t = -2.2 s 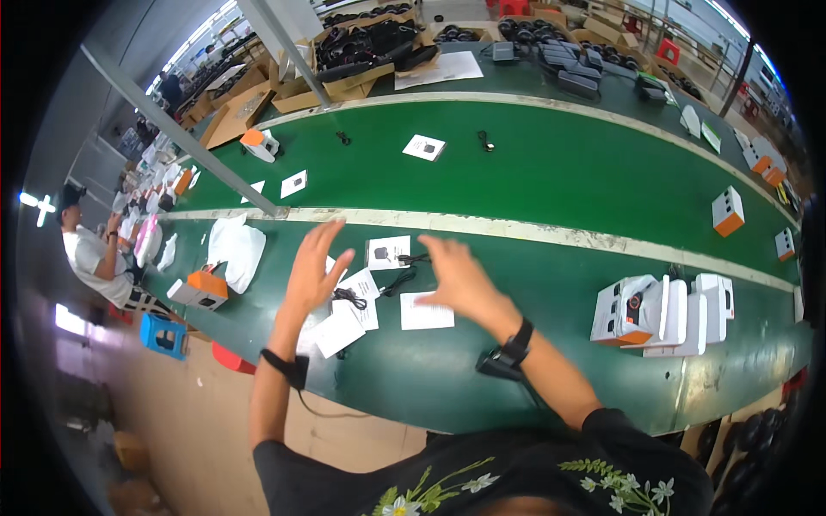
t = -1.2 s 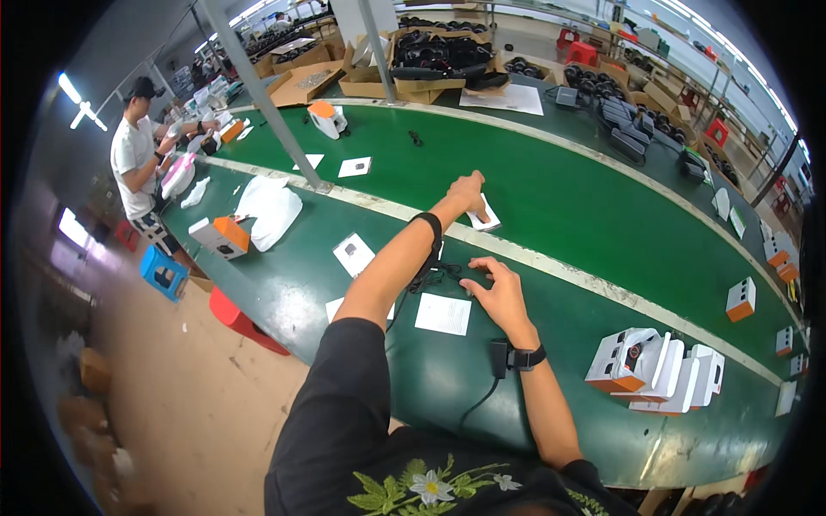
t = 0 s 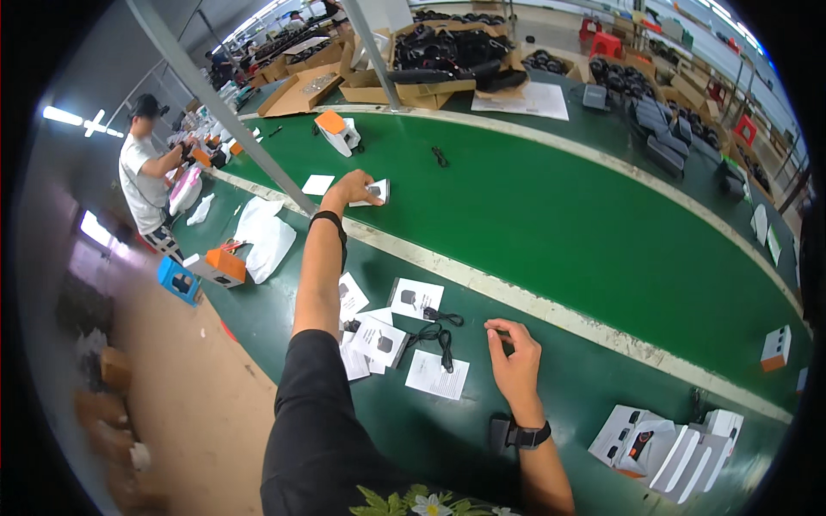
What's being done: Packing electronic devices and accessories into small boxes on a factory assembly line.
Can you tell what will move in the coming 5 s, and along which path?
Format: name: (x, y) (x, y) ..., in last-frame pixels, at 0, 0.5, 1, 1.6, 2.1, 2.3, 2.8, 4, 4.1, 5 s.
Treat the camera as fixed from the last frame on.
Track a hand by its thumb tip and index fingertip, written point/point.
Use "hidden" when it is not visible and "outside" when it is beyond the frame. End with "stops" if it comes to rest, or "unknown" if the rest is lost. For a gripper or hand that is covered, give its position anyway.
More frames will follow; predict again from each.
white and orange product box: (338, 133) (338, 133) (338, 133) (338, 133) (357, 138) (370, 139) (535, 351) (496, 444) (496, 444) (493, 434)
white instruction booklet: (373, 193) (463, 169) (433, 224) (401, 311) stops
white instruction booklet: (318, 184) (318, 184) (318, 184) (318, 184) (318, 184) (318, 184) (318, 184) (430, 232) (441, 263) (497, 418)
coiled black cable: (440, 156) (463, 159) hidden hidden hidden hidden hidden hidden hidden hidden
left hand: (381, 208)/(374, 193) (475, 179)/(464, 162) (441, 240)/(433, 215) (379, 233)/(369, 216) (364, 154)/(369, 143) (372, 149)/(374, 146) (486, 300)/(495, 294) (395, 247)/(377, 225) (406, 284)/(380, 250) (464, 438)/(483, 426)
right hand: (495, 333)/(495, 323) (490, 338)/(490, 328) (500, 330)/(499, 322) (499, 324)/(496, 316) (498, 336)/(495, 329) (503, 337)/(501, 329) (503, 372)/(582, 297) (554, 451)/(585, 410) (541, 451)/(583, 400) (523, 430)/(523, 421)

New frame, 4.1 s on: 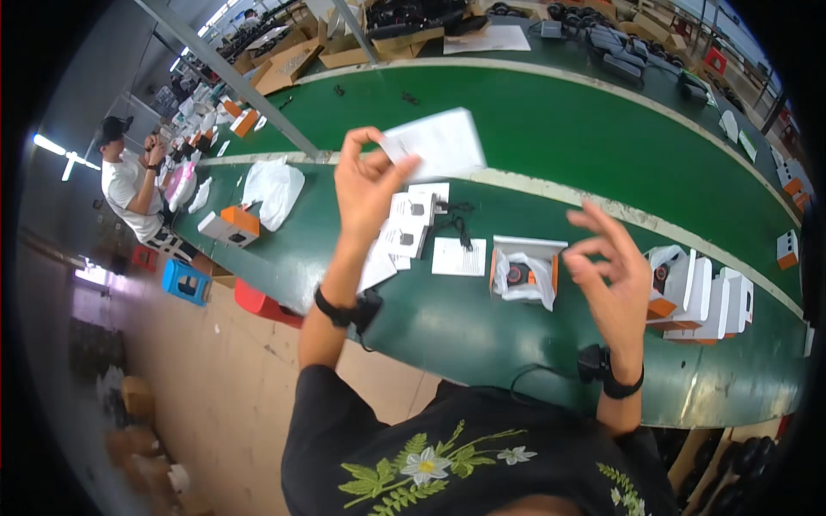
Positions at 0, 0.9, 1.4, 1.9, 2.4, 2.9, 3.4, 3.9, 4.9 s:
white and orange product box: (524, 271) (518, 273) (518, 271) (512, 272) (506, 270) (512, 281) (515, 278) (517, 271) (520, 271)
white instruction booklet: (434, 144) (513, 259) (513, 251) (506, 255) hidden hidden hidden hidden hidden
coiled black cable: (410, 98) (410, 98) (410, 98) (410, 98) (410, 98) (436, 102) (455, 140) (539, 269) hidden
left hand: (409, 159)/(382, 138) (491, 299)/(506, 275) (499, 297)/(506, 267) (471, 288)/(489, 280) (474, 284)/(485, 276) (443, 122)/(452, 101) (447, 167)/(449, 154) (494, 271)/(512, 253) (500, 289)/(531, 263)
right hand: (565, 263)/(582, 204) (543, 266)/(540, 256) (547, 262)/(547, 254) (539, 264)/(541, 260) (518, 268)/(521, 264) (542, 278)/(534, 261) (561, 318)/(555, 263) (544, 301)/(546, 259) (547, 296)/(547, 281)

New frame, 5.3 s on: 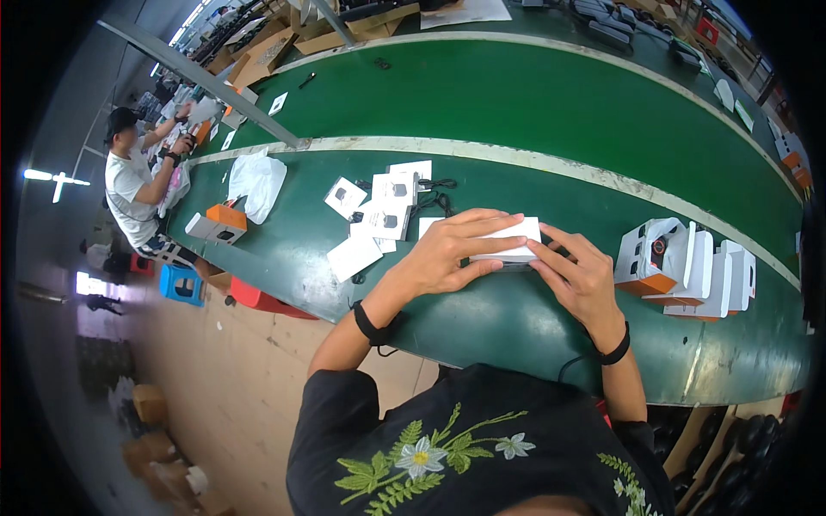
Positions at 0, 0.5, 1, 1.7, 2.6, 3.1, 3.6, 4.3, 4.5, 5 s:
white and orange product box: (506, 241) (561, 225) (597, 198) (705, 116) stops
white and orange product box: (650, 257) (650, 257) (650, 257) (656, 255) (600, 201) (582, 202) (581, 206) (573, 206) stops
white instruction booklet: (429, 226) hidden hidden hidden (446, 242) (609, 266) (617, 199) (584, 176) (579, 176) (577, 180)
left hand: (499, 265)/(525, 239) (486, 251)/(512, 230) (504, 225)/(537, 206) (648, 181)/(653, 138) (433, 266)/(427, 240) (568, 267)/(577, 241) (573, 211)/(583, 143) (557, 203)/(575, 146) (556, 201)/(576, 151) (558, 211)/(571, 148)
right hand: (539, 266)/(533, 239) (537, 256)/(534, 235) (588, 276)/(594, 263) (644, 281)/(695, 290) (605, 244)/(609, 240) (626, 282)/(632, 253) (645, 228)/(641, 203) (601, 199)/(604, 187) (605, 191)/(602, 179) (596, 203)/(603, 198)

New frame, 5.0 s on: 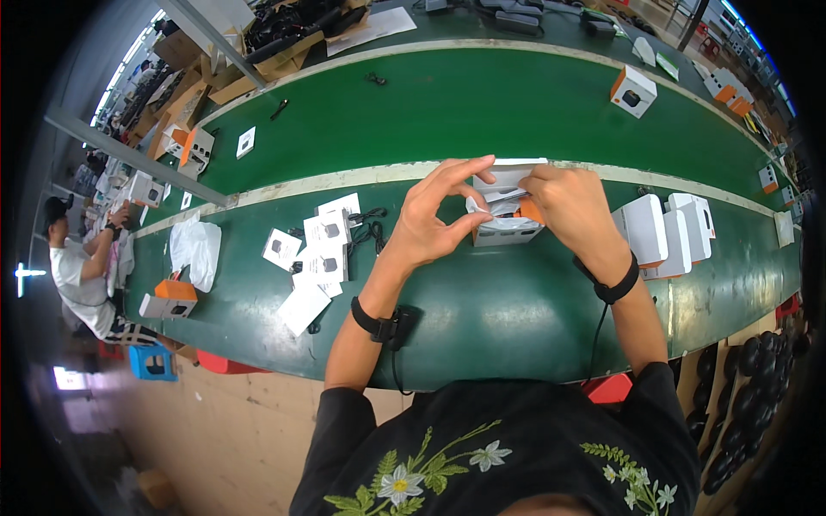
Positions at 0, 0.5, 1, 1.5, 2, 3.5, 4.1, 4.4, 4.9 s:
white and orange product box: (632, 92) (632, 92) (632, 92) (632, 92) (632, 92) (632, 92) (593, 87) (631, 99) (631, 99)
coiled black cable: (369, 214) (369, 214) (384, 210) (399, 205) (519, 195) hidden hidden hidden hidden
coiled black cable: (377, 80) (377, 80) (377, 80) (377, 80) (377, 80) (377, 80) (377, 80) (445, 55) (402, 141)
coiled black cable: (279, 110) (279, 110) (279, 110) (279, 110) (279, 110) (279, 110) (341, 100) (372, 117) (326, 241)
left hand: (493, 219)/(494, 155) (488, 219)/(499, 176) (385, 205)/(383, 176) (395, 223)/(401, 206) (494, 206)/(510, 194) (486, 243)/(517, 213) (365, 107)/(352, 91) (370, 131)/(375, 127) (282, 162)/(260, 149)
right hand: (532, 199)/(538, 192) (519, 200)/(521, 199) (525, 195)/(523, 192) (551, 200)/(554, 174) (540, 211)/(546, 184) (513, 243)/(511, 197) (592, 89)/(617, 78) (474, 77)/(483, 55) (420, 149)/(416, 146)

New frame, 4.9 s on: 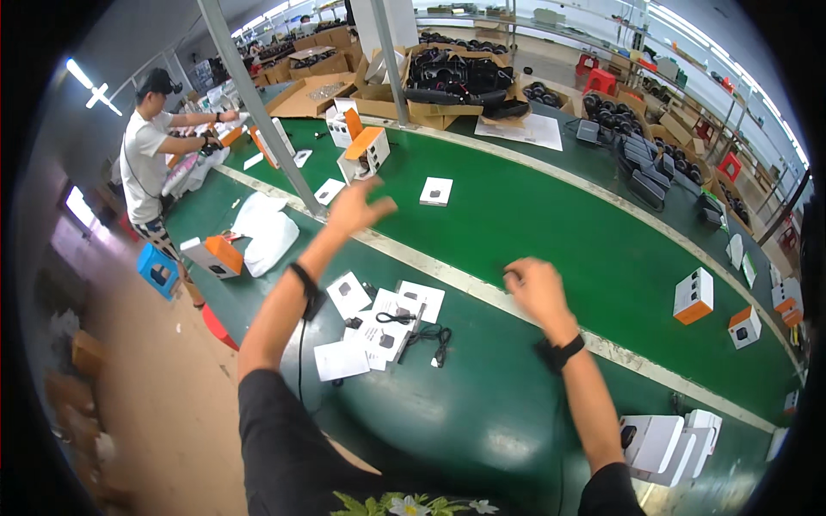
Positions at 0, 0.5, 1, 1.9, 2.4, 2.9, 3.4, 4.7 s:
white and orange product box: (364, 155) (388, 156) (571, 363) (560, 440) (547, 425) (549, 415) stops
white instruction booklet: (436, 191) (436, 191) (436, 191) (541, 465) (562, 483) (561, 449) (561, 432) (560, 452)
coiled black cable: (512, 275) (461, 338) stops
left hand: (386, 213)/(373, 186) (383, 142)/(383, 140) (532, 215)/(524, 213) (527, 434)/(517, 416) (558, 387)/(565, 372) (552, 381)/(547, 378) (550, 383)/(549, 381) (536, 453)/(551, 440)
right hand: (515, 277)/(512, 272) (499, 315)/(509, 285) (536, 392)/(585, 355) (535, 497)/(577, 463) (602, 464)/(606, 456) (590, 451)/(589, 439) (567, 423)/(567, 421) (570, 432)/(575, 432)

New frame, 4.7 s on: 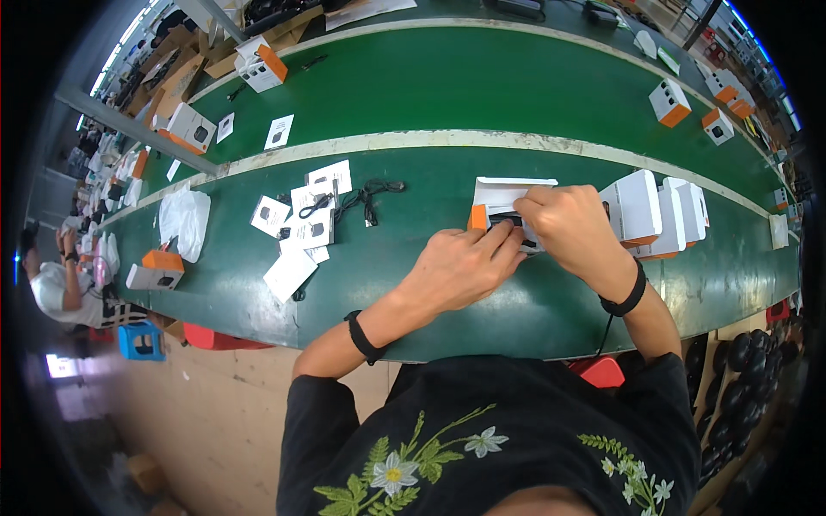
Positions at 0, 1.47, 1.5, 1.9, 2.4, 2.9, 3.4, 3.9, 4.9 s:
white and orange product box: (511, 219) (500, 215) (500, 215) (498, 207) (506, 198) (500, 213) (512, 198) (528, 196) (532, 207)
left hand: (512, 258)/(518, 235) (500, 255)/(504, 227) (498, 254)/(503, 225) (490, 250)/(501, 222) (502, 254)/(504, 236) (489, 253)/(485, 240) (495, 237)/(490, 229) (524, 214)/(519, 204) (519, 219)/(516, 210)
right hand: (535, 221)/(539, 218) (530, 207)/(526, 196) (530, 208)/(526, 196) (529, 206)/(528, 199) (525, 209)/(524, 203) (522, 217)/(524, 207) (524, 215)/(528, 200) (547, 229)/(552, 195) (525, 253)/(548, 202)

